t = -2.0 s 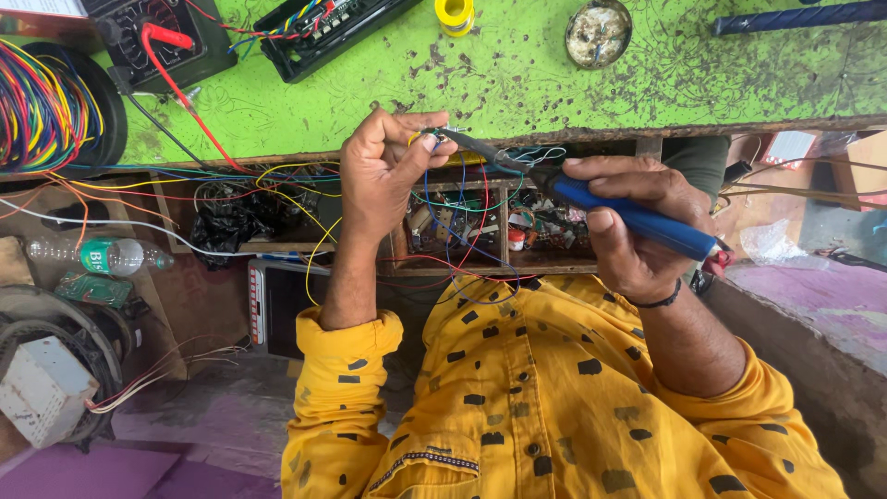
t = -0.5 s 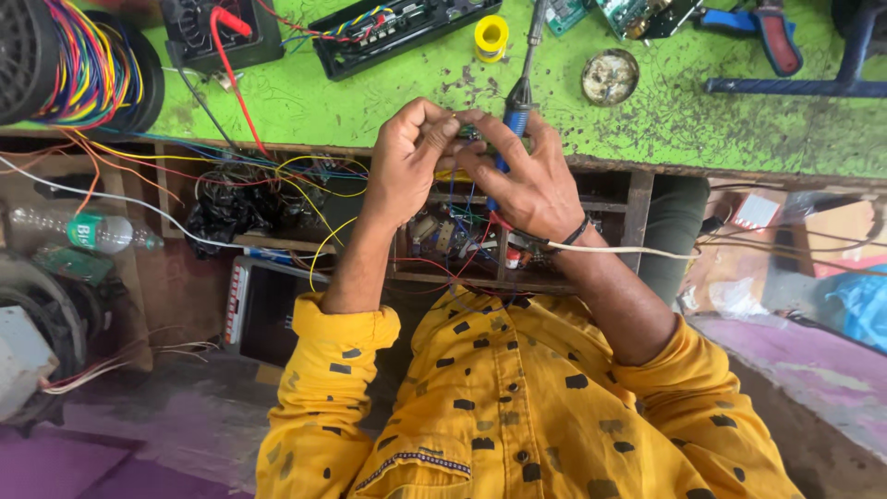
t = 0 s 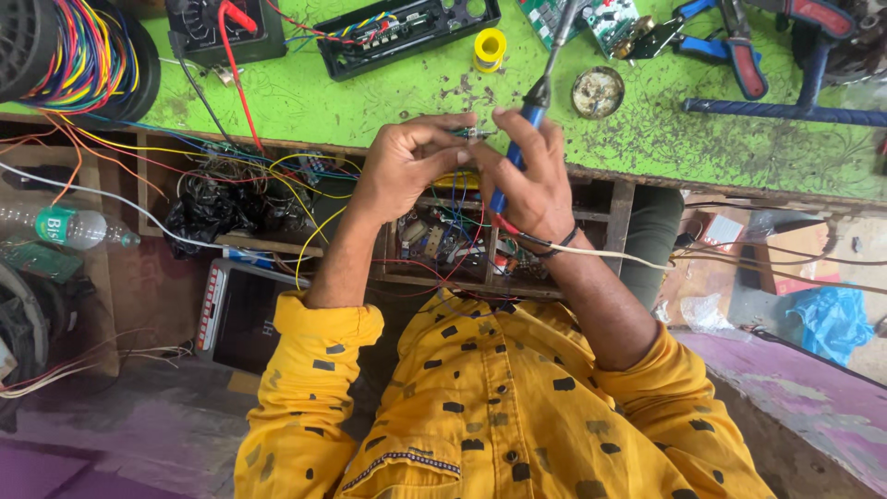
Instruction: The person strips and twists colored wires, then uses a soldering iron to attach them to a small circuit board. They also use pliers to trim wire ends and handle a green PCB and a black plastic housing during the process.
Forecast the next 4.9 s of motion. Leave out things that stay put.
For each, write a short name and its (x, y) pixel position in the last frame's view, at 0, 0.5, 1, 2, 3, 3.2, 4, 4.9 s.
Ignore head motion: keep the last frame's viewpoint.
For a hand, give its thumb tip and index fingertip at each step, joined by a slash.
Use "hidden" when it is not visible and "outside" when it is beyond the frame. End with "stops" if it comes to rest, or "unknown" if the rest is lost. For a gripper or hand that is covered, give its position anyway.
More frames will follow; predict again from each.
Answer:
blue-handled soldering iron: (532, 108) (583, 153) (598, 225) (584, 215) hidden hidden hidden hidden
small potentiometer with colored wires: (467, 134) (465, 142) (470, 147) (473, 144) (469, 144) (448, 138) (470, 149) (424, 186)
left hand: (477, 147)/(486, 136) (466, 150)/(460, 157) (461, 160)/(455, 165) (464, 158)/(455, 161) (458, 158)/(454, 156) (443, 150)/(439, 136) (461, 164)/(469, 124) (429, 189)/(426, 179)
right hand: (485, 162)/(472, 139) (547, 182)/(568, 161) (618, 244)/(635, 219) (589, 231)/(603, 211) unknown

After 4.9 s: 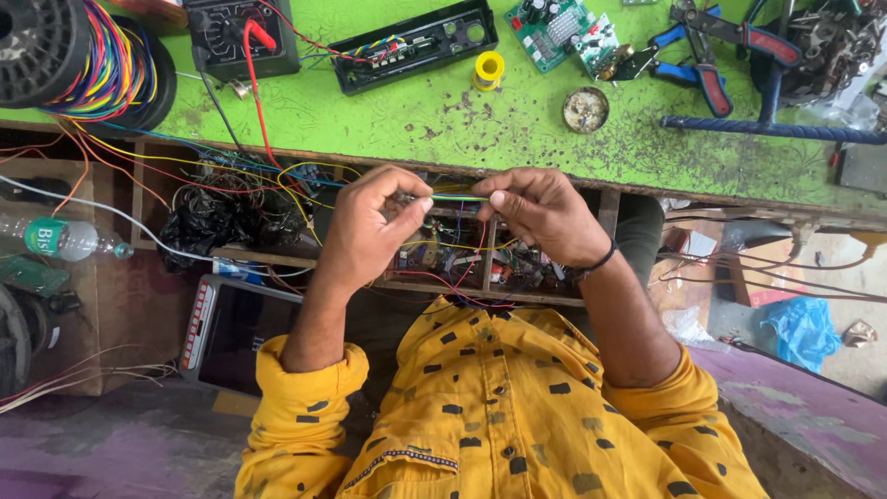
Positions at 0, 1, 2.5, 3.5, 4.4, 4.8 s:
small potentiometer with colored wires: (423, 200) (399, 211) (456, 211) (454, 196) (458, 218) (457, 219)
small blue-handled wire cutters: (665, 58) (665, 58) (678, 44) (492, 242) stops
left hand: (428, 202)/(425, 193) (408, 215)/(414, 193) (472, 206)/(473, 209) (468, 195)/(470, 194) (470, 216)/(470, 221) (475, 215)/(475, 221)
right hand: (492, 200)/(478, 190) (491, 212)/(496, 205) (665, 79)/outside (507, 245)/(496, 214) (479, 258)/(478, 241) (477, 253)/(476, 247)

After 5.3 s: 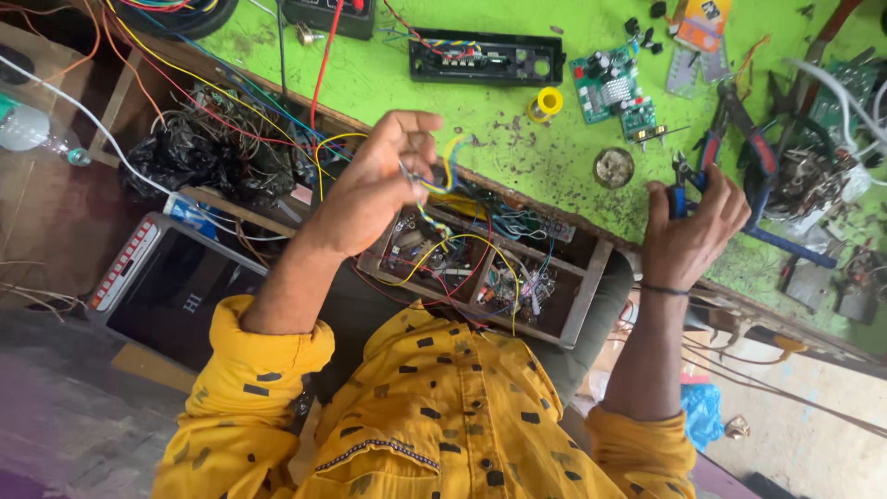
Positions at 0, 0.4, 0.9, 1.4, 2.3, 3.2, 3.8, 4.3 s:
small potentiometer with colored wires: (420, 180) (494, 237) (487, 264) (474, 256) (473, 278) (485, 271) (474, 267) (477, 263)
left hand: (421, 187)/(442, 128) (486, 252)/(510, 186) (483, 275)/(507, 251) (476, 267)/(480, 254) (460, 283)/(476, 271) (477, 270)/(490, 259) (483, 281)/(492, 269) (488, 282)/(493, 271)
right hand: (645, 179)/(709, 158) (563, 240)/(586, 209) (512, 269)/(514, 275) (491, 270)/(486, 270) (477, 277)/(474, 287) (497, 281)/(483, 284) (503, 277)/(498, 305) (496, 286)/(491, 306)

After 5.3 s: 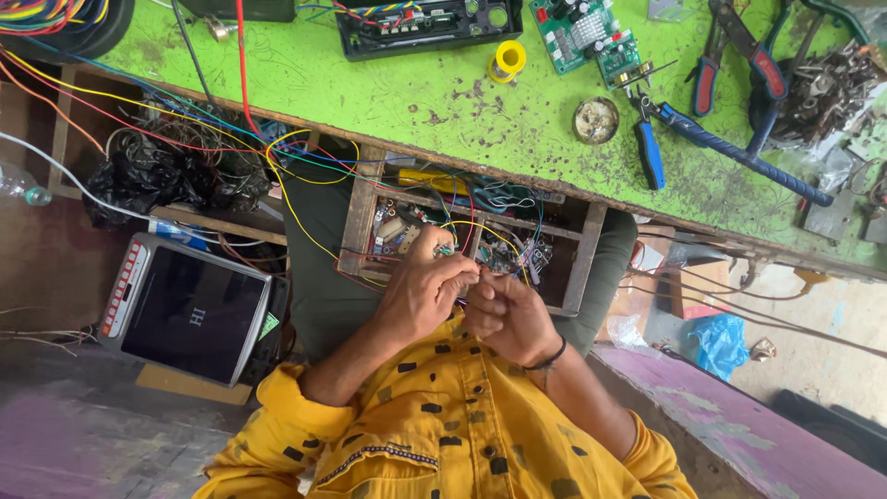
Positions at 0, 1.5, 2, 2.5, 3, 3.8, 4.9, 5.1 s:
small potentiometer with colored wires: (449, 255) (398, 164) (437, 171) (455, 191) (461, 220) (467, 219) (444, 236) (440, 241)
small green circuit board with black bracket: (621, 62) (624, 44) (580, 103) (484, 145) (476, 180) (479, 170) (459, 204) (455, 210)
left hand: (463, 276)/(472, 265) (419, 185)/(398, 146) (426, 174)/(448, 145) (462, 208)/(468, 165) (476, 231)/(478, 201) (482, 234)/(476, 210) (420, 215)/(432, 165) (419, 217)/(421, 173)
right hand: (490, 269)/(490, 290) (619, 43)/outside (566, 130)/(626, 89) (483, 194)/(498, 164) (481, 241)/(507, 170) (477, 239)/(494, 186) (460, 262)/(462, 231) (458, 268)/(458, 237)

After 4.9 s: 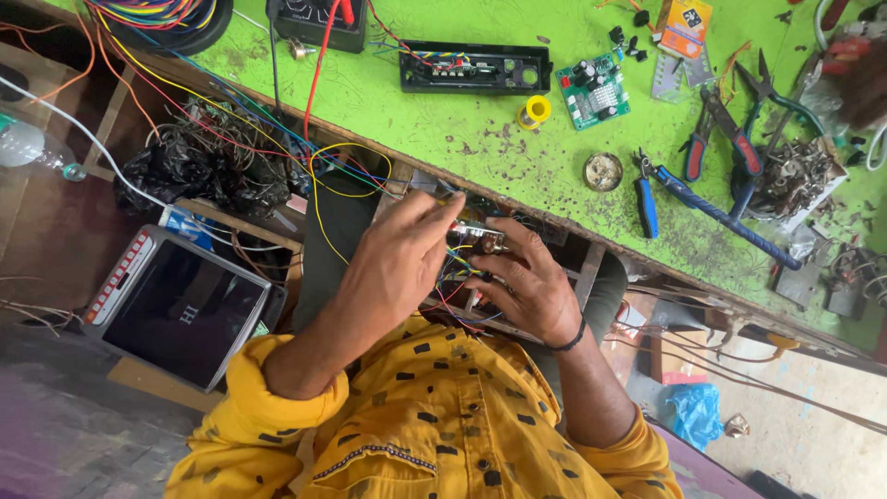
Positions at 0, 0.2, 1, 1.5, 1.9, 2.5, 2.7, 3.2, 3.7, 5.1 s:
small potentiometer with colored wires: (462, 259) (457, 264) (485, 258) (491, 280) (495, 277) (487, 286) (490, 273) (496, 282) (452, 221) (393, 240)
small green circuit board with black bracket: (477, 234) (473, 239) (484, 227) (497, 245) (495, 241) (490, 256) (485, 242) (493, 251) (458, 207) (410, 225)
left hand: (446, 236)/(465, 193) (443, 239)/(452, 200) (485, 277)/(483, 241) (506, 303)/(488, 270) (503, 307)/(480, 264) (449, 234)/(459, 224) (450, 242)/(441, 211) (507, 308)/(482, 285) (467, 242)/(449, 240) (412, 261)/(398, 259)
right hand: (470, 289)/(477, 258) (467, 294)/(472, 264) (480, 290)/(515, 239) (500, 294)/(521, 280) (508, 290)/(517, 277) (510, 300)/(510, 284) (518, 288)/(512, 278) (521, 300)/(516, 282) (475, 253)/(483, 234) (533, 304)/(534, 310)

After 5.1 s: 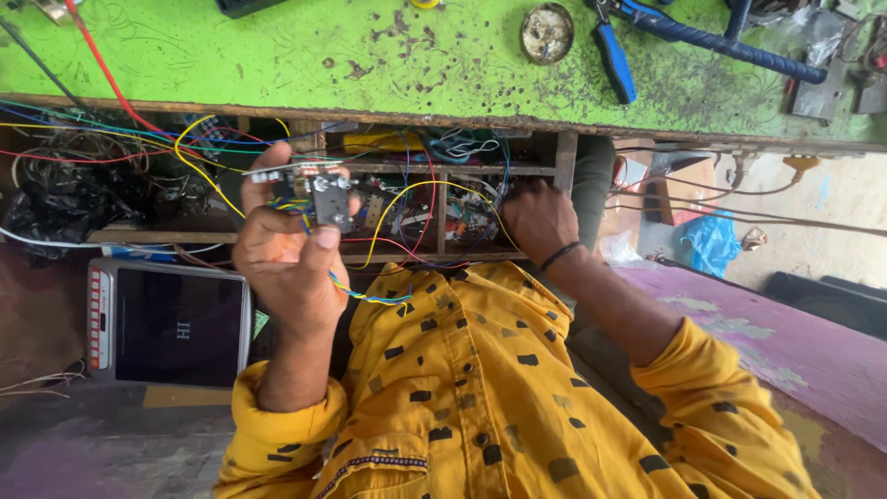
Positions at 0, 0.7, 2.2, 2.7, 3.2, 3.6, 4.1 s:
small potentiometer with colored wires: (298, 211) (335, 207) (385, 207) (387, 206) (393, 208) (379, 205) (380, 202)
small green circuit board with black bracket: (310, 184) (348, 184) (401, 180) (403, 179) (408, 184) (395, 175) (394, 174)
left hand: (329, 227)/(315, 229) (356, 227)/(342, 224) (406, 227)/(385, 238) (404, 231)/(389, 237) (408, 233)/(394, 243) (391, 224)/(389, 174) (392, 225)/(393, 203)
right hand: (507, 204)/(510, 209) (531, 192)/(529, 181) (425, 231)/(419, 204) (423, 236)/(428, 208) (416, 244)/(435, 211) (405, 241)/(427, 218) (406, 238)/(421, 213)

